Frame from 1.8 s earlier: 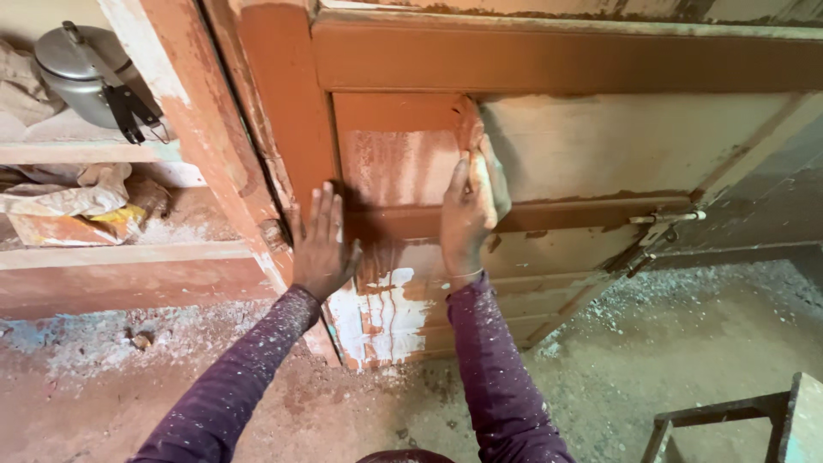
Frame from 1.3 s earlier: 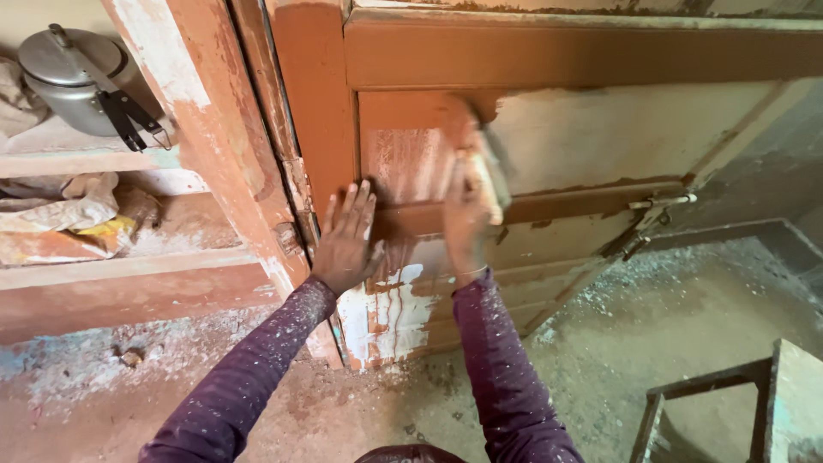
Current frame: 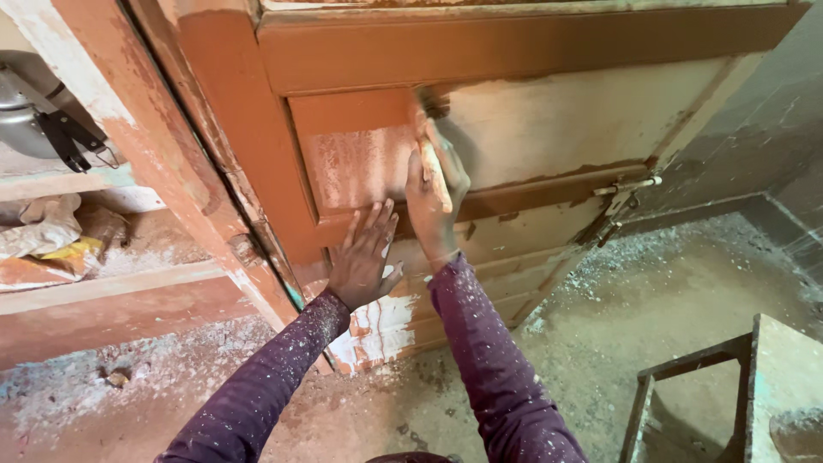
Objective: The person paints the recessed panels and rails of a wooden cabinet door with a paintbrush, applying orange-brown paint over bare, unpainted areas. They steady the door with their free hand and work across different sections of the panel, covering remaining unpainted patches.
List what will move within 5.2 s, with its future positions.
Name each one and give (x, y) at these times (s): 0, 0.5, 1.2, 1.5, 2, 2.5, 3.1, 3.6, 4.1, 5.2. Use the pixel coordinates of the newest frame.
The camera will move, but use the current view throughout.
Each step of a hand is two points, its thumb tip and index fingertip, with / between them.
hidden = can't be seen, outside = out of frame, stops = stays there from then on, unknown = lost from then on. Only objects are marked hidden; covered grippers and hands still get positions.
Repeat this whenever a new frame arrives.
paintbrush with pale handle: (427, 148) (480, 146) (487, 139) (447, 142) (488, 136) (458, 141) (452, 138) (470, 143) (319, 160) (512, 142)
left hand: (405, 267)/(397, 209) (407, 267)/(396, 212) (415, 288)/(395, 237) (417, 291)/(395, 234) (427, 282)/(413, 219) (422, 291)/(417, 227) (450, 283)/(443, 218) (457, 276)/(438, 216) (399, 269)/(393, 229) (435, 110)/(424, 25)
right hand: (417, 143)/(426, 116) (472, 141)/(483, 112) (482, 141)/(494, 121) (440, 144)/(458, 109) (473, 140)/(479, 116) (448, 127)/(450, 115) (438, 130)/(443, 114) (460, 144)/(468, 123) (308, 159)/(310, 129) (502, 142)/(514, 121)

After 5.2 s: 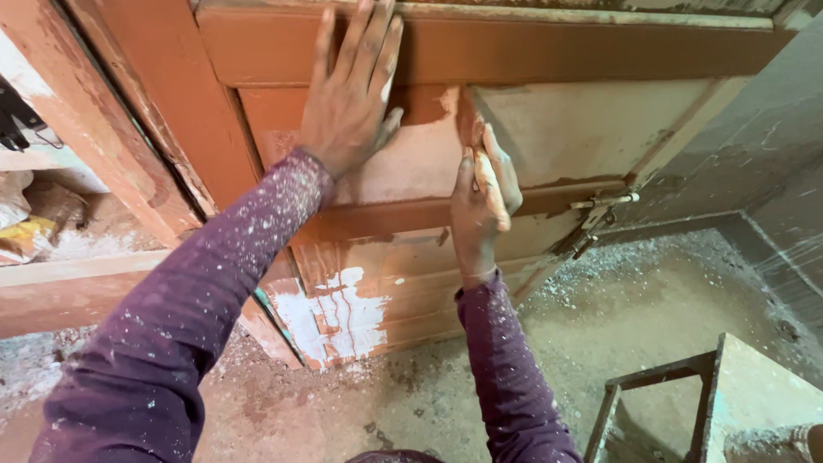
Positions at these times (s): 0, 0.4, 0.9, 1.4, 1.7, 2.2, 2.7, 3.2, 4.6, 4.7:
paintbrush with pale handle: (480, 153) (444, 155) (432, 153) (448, 155) (455, 148) (377, 156) (315, 195) (410, 214) (480, 147) (478, 147)
left hand: (404, 112)/(391, 21) (398, 104)/(405, 5) (391, 111)/(402, 13) (414, 129)/(404, 11) (394, 136)/(405, 14) (329, 199)/(294, 127) (305, 241)/(311, 229) (410, 238)/(417, 226) (412, 193)/(418, 187) (423, 189)/(420, 175)
right hand: (470, 153)/(483, 131) (438, 151)/(448, 129) (425, 152)/(438, 122) (439, 155)/(454, 125) (450, 149)/(459, 126) (364, 152)/(373, 118) (308, 196)/(304, 165) (409, 244)/(441, 213) (472, 148)/(491, 126) (472, 145)/(491, 122)

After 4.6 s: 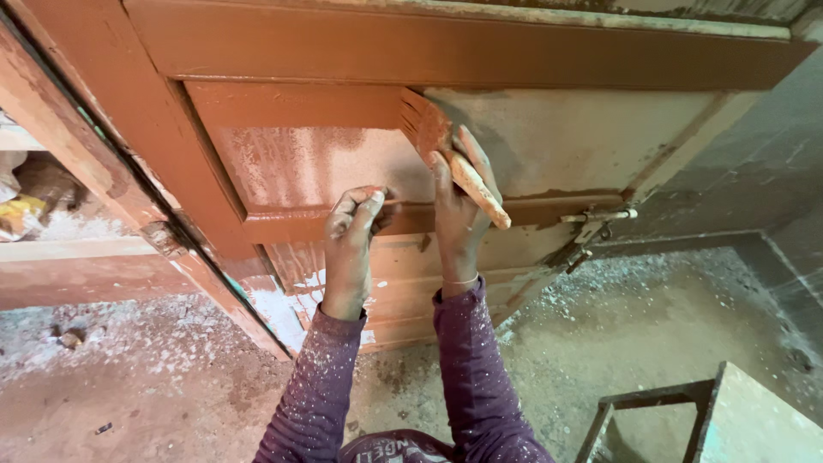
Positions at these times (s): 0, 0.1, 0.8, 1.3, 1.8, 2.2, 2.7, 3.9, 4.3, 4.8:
paintbrush with pale handle: (449, 154) (448, 154) (437, 157) (416, 159) (413, 154) (468, 156) (459, 151) (468, 147) (410, 157) (449, 160)
left hand: (375, 199)/(384, 193) (387, 196)/(387, 180) (364, 188)/(338, 144) (359, 205)/(335, 157) (361, 214)/(341, 168) (365, 215)/(343, 167) (347, 223)/(323, 178) (306, 229)/(289, 194) (342, 238)/(326, 197) (370, 242)/(353, 201)
right hand: (441, 155)/(462, 133) (441, 152)/(463, 128) (427, 152)/(445, 128) (405, 152)/(423, 126) (403, 149)/(418, 121) (458, 140)/(473, 119) (453, 147)/(466, 121) (459, 139)/(477, 117) (404, 150)/(416, 121) (430, 145)/(444, 121)

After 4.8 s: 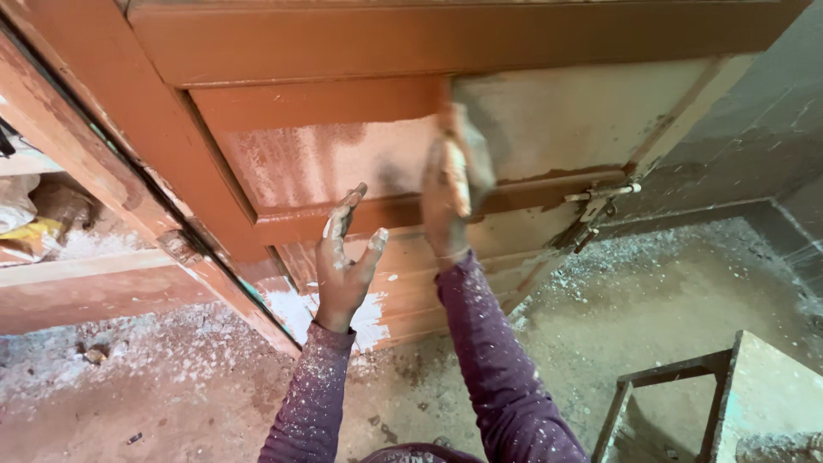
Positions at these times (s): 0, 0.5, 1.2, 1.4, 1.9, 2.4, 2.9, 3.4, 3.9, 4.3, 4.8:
paintbrush with pale handle: (451, 145) (476, 137) (477, 139) (424, 139) (322, 152) (384, 141) (482, 134) (494, 133) (492, 129) (446, 133) (425, 143)
left hand: (380, 232)/(360, 194) (409, 233)/(387, 191) (386, 240)/(366, 194) (367, 242)/(346, 196) (254, 230)/(239, 203) (275, 218)/(259, 190) (367, 226)/(347, 197) (397, 230)/(374, 193) (406, 232)/(382, 197) (386, 234)/(365, 197) (340, 240)/(316, 205)
right hand: (431, 133)/(443, 107) (469, 128)/(485, 101) (465, 117)/(474, 102) (412, 141)/(418, 122) (301, 156)/(311, 123) (375, 131)/(388, 107) (466, 116)/(481, 93) (486, 121)/(502, 98) (483, 124)/(496, 102) (433, 130)/(445, 105) (411, 140)/(422, 117)

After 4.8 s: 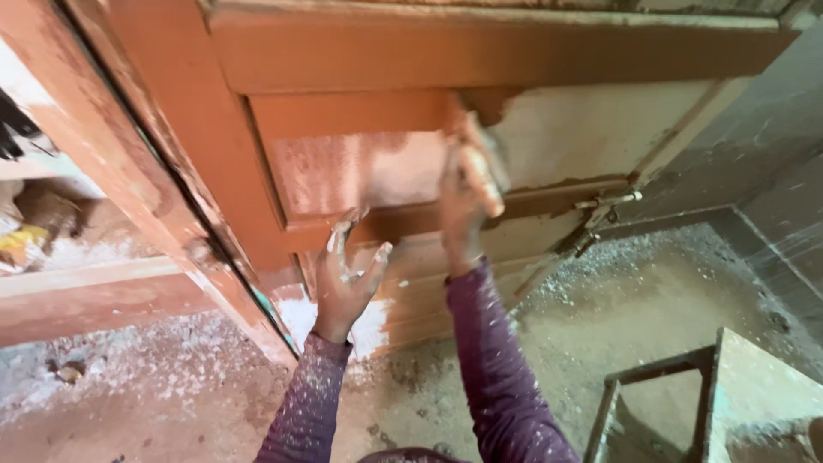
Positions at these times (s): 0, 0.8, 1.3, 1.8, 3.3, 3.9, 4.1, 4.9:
paintbrush with pale handle: (469, 152) (517, 138) (498, 149) (500, 147) (526, 147) (464, 150) (394, 156) (545, 143)
left hand: (383, 246)/(359, 212) (370, 234)/(355, 208) (437, 231)/(419, 205) (445, 233)/(424, 203) (460, 229)/(439, 191) (434, 223)/(414, 182) (379, 237)/(356, 196) (405, 214)/(393, 185)
right hand: (456, 149)/(467, 127) (505, 132)/(518, 114) (484, 148)/(496, 125) (494, 144)/(504, 122) (522, 139)/(535, 118) (453, 144)/(467, 113) (380, 152)/(390, 119) (535, 127)/(552, 111)

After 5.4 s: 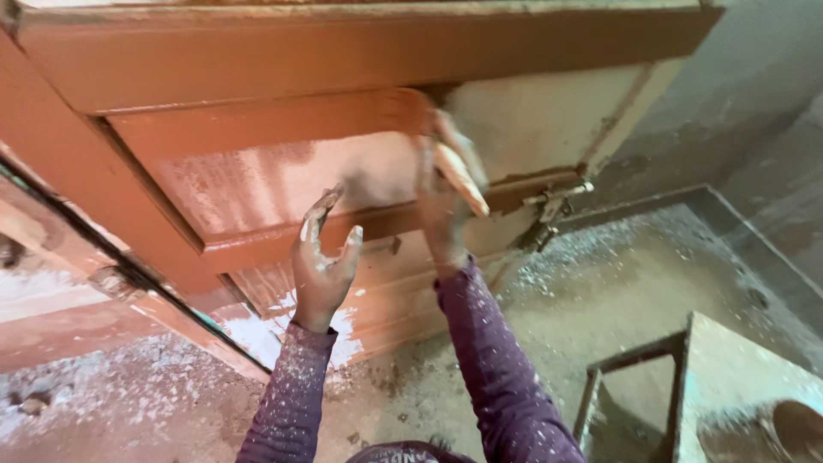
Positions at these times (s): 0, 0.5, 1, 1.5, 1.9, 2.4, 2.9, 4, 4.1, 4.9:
paintbrush with pale handle: (437, 148) (254, 190) (315, 175) (297, 188) (176, 204) (214, 189) (291, 169) (437, 158) (433, 153) (423, 158)
left hand: (354, 230)/(335, 197) (257, 256)/(222, 219) (165, 244)/(123, 207) (156, 243)/(131, 215) (4, 297)/(54, 225) (37, 285)/(76, 229) (116, 263)/(126, 221) (309, 238)/(294, 208) (320, 237)/(303, 208) (321, 236)/(286, 202)
right hand: (421, 143)/(434, 122) (239, 188)/(239, 152) (308, 165)/(314, 136) (274, 184)/(295, 143) (173, 194)/(174, 151) (206, 189)/(219, 143) (277, 173)/(293, 139) (423, 155)/(440, 134) (414, 153)/(427, 134) (404, 159)/(413, 139)

